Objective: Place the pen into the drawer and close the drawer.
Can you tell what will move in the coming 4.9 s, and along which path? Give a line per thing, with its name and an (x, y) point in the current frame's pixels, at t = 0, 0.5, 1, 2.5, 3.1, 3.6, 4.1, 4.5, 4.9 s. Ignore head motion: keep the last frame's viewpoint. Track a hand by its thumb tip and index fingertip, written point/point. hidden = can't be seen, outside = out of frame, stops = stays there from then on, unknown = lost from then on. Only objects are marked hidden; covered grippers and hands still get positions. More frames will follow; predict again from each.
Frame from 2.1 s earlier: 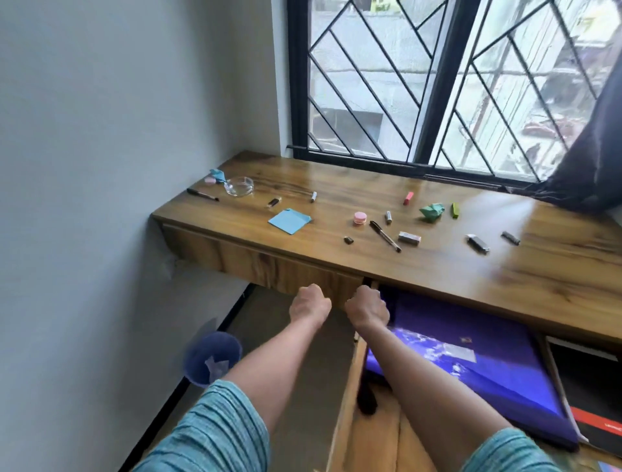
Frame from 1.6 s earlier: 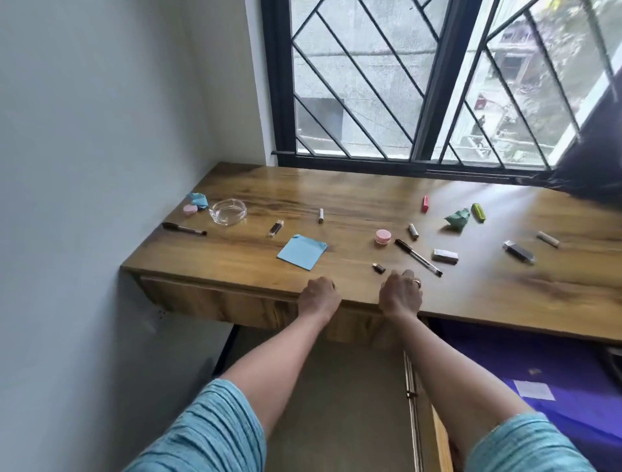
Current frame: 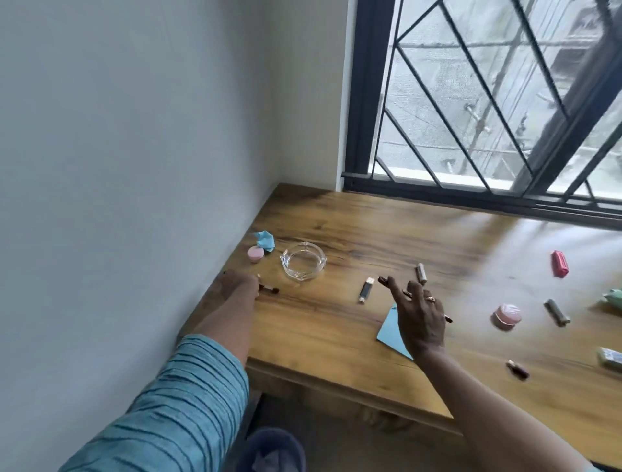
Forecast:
black-capped pen: (415, 299) (480, 366) outside outside outside outside outside outside hidden
black-capped pen: (253, 284) (289, 321) outside hidden hidden hidden hidden hidden hidden
left hand: (259, 276)/(242, 281) (283, 310)/(279, 310) (453, 440)/(454, 452) outside outside unknown
right hand: (415, 306)/(396, 285) (475, 382)/(464, 343) outside/(576, 449) outside outside unknown

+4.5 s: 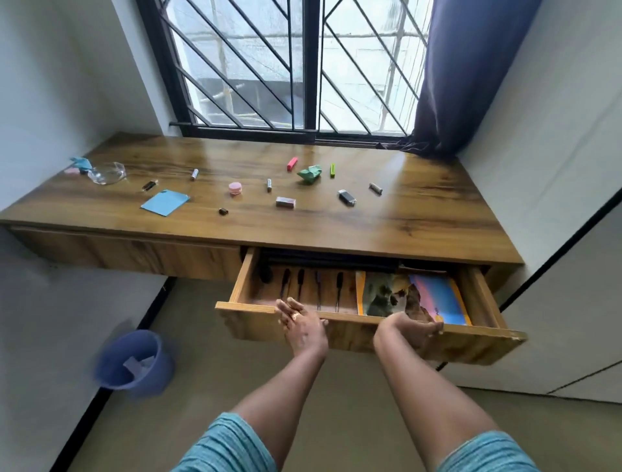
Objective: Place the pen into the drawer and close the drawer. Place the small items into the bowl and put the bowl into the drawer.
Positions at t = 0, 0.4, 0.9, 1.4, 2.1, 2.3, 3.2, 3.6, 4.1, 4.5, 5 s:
wooden drawer with folder and notebooks: (364, 309) (366, 292) (364, 278) (365, 271) (343, 266) (343, 266) hidden hidden hidden hidden hidden
white battery: (269, 184) (269, 184) (269, 184) (269, 184) (269, 184) (269, 184) (243, 165) (231, 157) (108, 154) hidden hidden
grey battery: (375, 188) (375, 188) (375, 188) (375, 188) (375, 188) (375, 188) hidden hidden (137, 152) (112, 162) hidden
left hand: (319, 321)/(285, 300) (318, 270)/(320, 271) (316, 243)/(316, 249) (318, 244)/(313, 247) (243, 190)/(244, 193) (244, 182)/(245, 188) (267, 177)/(266, 178) (233, 159)/(231, 158) (110, 156)/(110, 155) (99, 167)/(100, 171) (92, 164)/(99, 169)
right hand: (405, 324)/(442, 321) (413, 278)/(431, 296) (417, 243)/(412, 266) (410, 245)/(412, 264) (351, 206)/(359, 211) (346, 204)/(352, 205) (363, 172)/(364, 174) (283, 147)/(277, 145) (140, 152)/(132, 149) (112, 165)/(112, 164) (111, 162)/(110, 168)

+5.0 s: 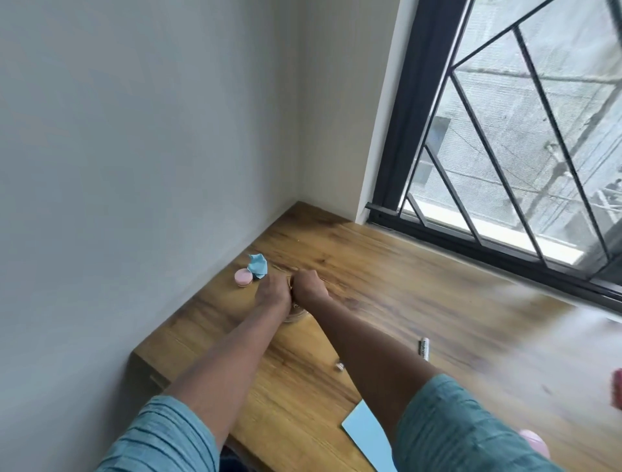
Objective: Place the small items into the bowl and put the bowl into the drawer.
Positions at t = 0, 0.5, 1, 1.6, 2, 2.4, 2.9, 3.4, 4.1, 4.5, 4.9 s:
white battery: (424, 348) (424, 348) (424, 348) (350, 309) (302, 284) (296, 293) (290, 303) stops
left hand: (275, 283)/(279, 285) (269, 286)/(272, 289) (314, 283)/(312, 285) (331, 313)/(332, 315) (271, 295)/(271, 294) (260, 291)/(260, 291) (263, 296)/(265, 296) (278, 318)/(281, 320) outside/(251, 463) outside unknown
right hand: (301, 285)/(293, 288) (296, 289)/(289, 290) (372, 300)/(361, 302) (397, 324)/(388, 320) (307, 291)/(305, 288) (298, 290)/(293, 288) (304, 288)/(295, 288) (336, 318)/(327, 319) outside outside unknown

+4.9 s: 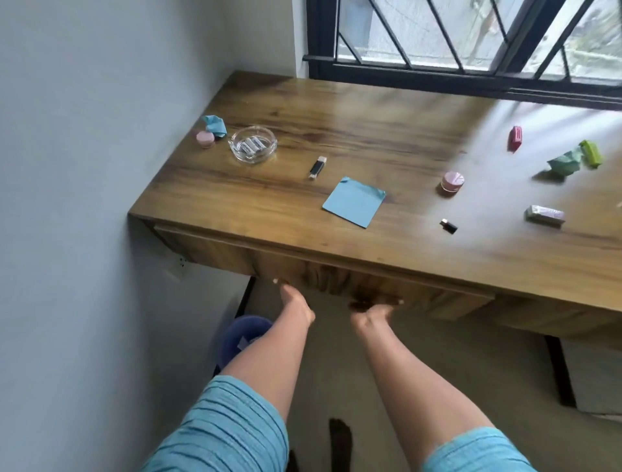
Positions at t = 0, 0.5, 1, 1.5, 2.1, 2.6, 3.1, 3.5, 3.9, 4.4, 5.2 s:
plain wooden drawer: (317, 278) (315, 278) (306, 304) (305, 298) (307, 306) (302, 316) (289, 318) stops
clear glass bowl: (253, 144) (253, 144) (253, 144) (253, 144) (253, 144) (253, 144) (253, 144) (253, 144) (250, 144) (268, 171) (372, 418)

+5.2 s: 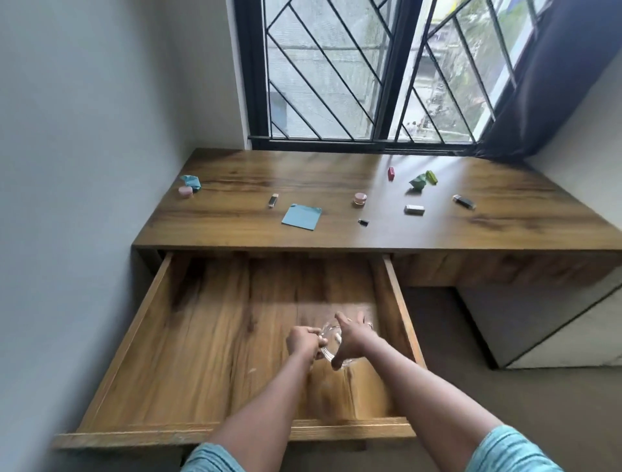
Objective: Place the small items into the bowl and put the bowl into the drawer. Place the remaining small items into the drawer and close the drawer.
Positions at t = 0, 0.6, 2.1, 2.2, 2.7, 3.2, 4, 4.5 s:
clear glass bowl: (341, 342) (365, 387) hidden hidden hidden hidden hidden hidden
wide black USB drive: (464, 202) (464, 202) (464, 202) (464, 202) (463, 202) (420, 191) (349, 172) (339, 184)
left hand: (325, 347)/(325, 335) (340, 389)/(346, 382) (461, 229)/(453, 228) (457, 218)/(449, 218) (443, 199)/(438, 196) (425, 186)/(419, 185) (288, 189)/(280, 191) (273, 198)/(269, 202)
right hand: (333, 370)/(338, 312) (361, 410)/(359, 356) (490, 232)/(478, 229) (490, 221)/(478, 219) (471, 195)/(459, 192) (444, 184)/(432, 178) (358, 177)/(343, 165) (351, 194)/(335, 180)

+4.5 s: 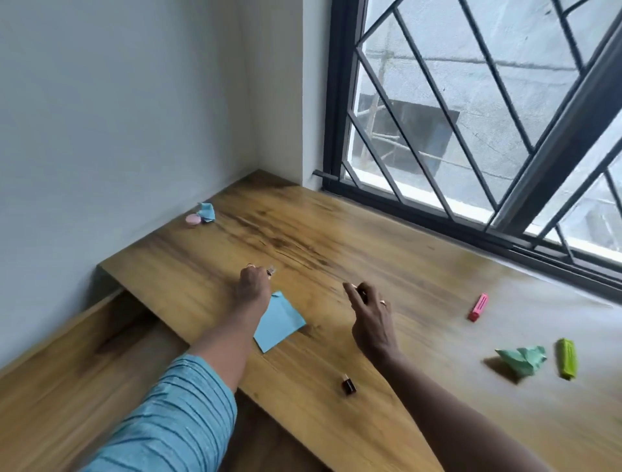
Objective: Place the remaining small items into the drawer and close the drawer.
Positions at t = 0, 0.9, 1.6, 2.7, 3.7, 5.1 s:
wide black USB drive: (361, 293) (242, 461) outside outside hidden hidden
slim black USB drive: (268, 273) outside outside outside outside outside
left hand: (260, 273)/(260, 274) outside/(146, 471) outside outside (334, 448)/(315, 433) (230, 465)/(223, 466)
right hand: (365, 321)/(348, 289) outside/(233, 451) outside outside outside outside/(296, 453)

